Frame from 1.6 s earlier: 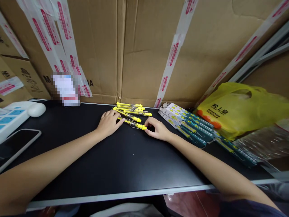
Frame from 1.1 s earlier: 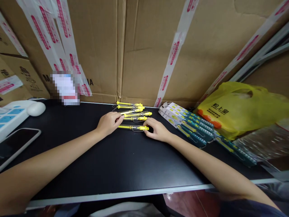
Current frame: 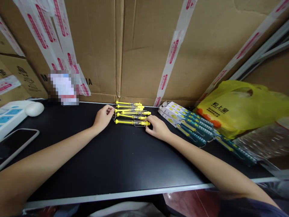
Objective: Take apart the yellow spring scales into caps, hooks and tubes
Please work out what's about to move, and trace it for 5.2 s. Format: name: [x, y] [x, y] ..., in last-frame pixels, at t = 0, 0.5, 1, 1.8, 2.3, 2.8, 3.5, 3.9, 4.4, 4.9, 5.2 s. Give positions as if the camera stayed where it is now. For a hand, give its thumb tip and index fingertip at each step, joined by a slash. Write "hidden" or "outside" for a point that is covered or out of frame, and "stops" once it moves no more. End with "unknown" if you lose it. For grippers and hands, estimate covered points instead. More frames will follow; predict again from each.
yellow spring scale tube: [132, 122] [128, 132] [129, 135] [131, 130] stops
small yellow screw cap: [149, 124] [146, 127] [146, 131] [147, 129] stops
metal wire hanging loop: [139, 125] [137, 132] [137, 136] [139, 135] stops
wide yellow end cap: [145, 124] [142, 128] [142, 132] [143, 129] stops
left hand: [113, 111]/[114, 111] [120, 117]/[120, 119] [130, 137]/[131, 133] [132, 133]/[132, 131] stops
right hand: [148, 127]/[146, 124] [145, 131]/[141, 129] [145, 134]/[140, 129] [147, 126]/[150, 132] [147, 129]/[148, 131] stops

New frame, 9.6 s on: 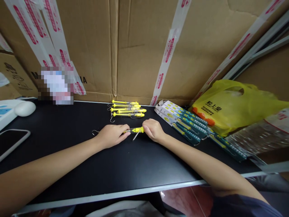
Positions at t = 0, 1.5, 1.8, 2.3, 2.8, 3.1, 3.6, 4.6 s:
yellow spring scale tube: [128, 130] [128, 130] [128, 129] [127, 129] [127, 129] [127, 129] [126, 128] [123, 125]
metal wire hanging loop: [135, 136] [135, 136] [135, 134] [135, 134] [135, 134] [135, 134] [135, 133] [132, 130]
wide yellow end cap: [140, 130] [140, 130] [139, 128] [140, 128] [140, 128] [139, 128] [138, 127] [135, 123]
left hand: [129, 133]/[127, 132] [128, 133]/[127, 132] [128, 131]/[127, 131] [128, 131]/[127, 131] [128, 131]/[127, 130] [128, 131]/[126, 130] [127, 130]/[125, 129] [125, 127]/[123, 126]

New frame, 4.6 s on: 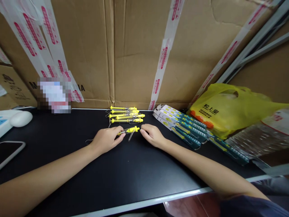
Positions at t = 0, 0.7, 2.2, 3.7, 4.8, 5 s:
yellow spring scale tube: [122, 132] [122, 132] [113, 139] [116, 145] [114, 146] [114, 146]
metal wire hanging loop: [131, 136] [132, 136] [131, 141] [136, 152] [140, 150] [141, 151]
wide yellow end cap: [134, 129] [135, 129] [131, 135] [134, 146] stops
left hand: [123, 134]/[122, 133] [125, 135]/[125, 131] [126, 139]/[127, 133] [132, 150]/[128, 145] [135, 151]/[127, 146] [136, 152]/[127, 147]
right hand: [141, 130]/[146, 135] [141, 134]/[141, 137] [134, 144]/[132, 143] [135, 143]/[132, 144] [137, 143]/[135, 145] [138, 143]/[137, 146]

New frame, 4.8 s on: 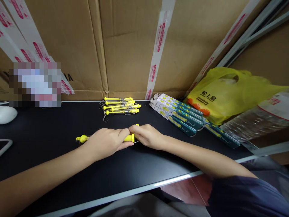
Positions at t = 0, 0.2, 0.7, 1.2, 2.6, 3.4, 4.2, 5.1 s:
yellow spring scale tube: [108, 139] [109, 139] [110, 140] [111, 139] [111, 136] [110, 139] [114, 132] [112, 133]
metal wire hanging loop: [136, 142] [137, 142] [136, 142] [136, 140] [136, 143] [134, 142] [130, 131] [129, 132]
wide yellow end cap: [131, 138] [131, 138] [131, 136] [131, 135] [130, 136] [130, 136] [130, 125] [129, 126]
left hand: [131, 143]/[123, 138] [132, 143]/[123, 139] [132, 143]/[123, 139] [133, 140]/[124, 138] [132, 142]/[122, 139] [132, 140]/[122, 138] [127, 126]/[122, 133] [127, 125]/[121, 134]
right hand: [133, 134]/[131, 137] [133, 135]/[133, 137] [132, 134]/[131, 136] [132, 131]/[131, 133] [131, 135]/[132, 138] [130, 131]/[131, 135] [134, 131]/[131, 135] [132, 135]/[136, 139]

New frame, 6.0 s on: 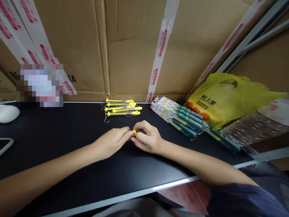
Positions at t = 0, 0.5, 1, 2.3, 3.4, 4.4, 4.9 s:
yellow spring scale tube: [116, 139] [116, 139] [115, 141] [111, 137] [111, 135] [111, 134] [107, 135]
metal wire hanging loop: [136, 140] [139, 143] [138, 144] [142, 122] [144, 122] hidden hidden
left hand: [134, 132]/[126, 141] [134, 134]/[126, 142] [136, 140]/[124, 144] [129, 138]/[122, 135] [127, 137]/[127, 134] [127, 135]/[128, 129] [126, 136]/[127, 131]
right hand: [134, 140]/[137, 142] [134, 136]/[132, 132] [134, 133]/[131, 133] [143, 119]/[142, 119] [130, 140]/[131, 133] [133, 135]/[134, 129] [135, 134]/[134, 131]

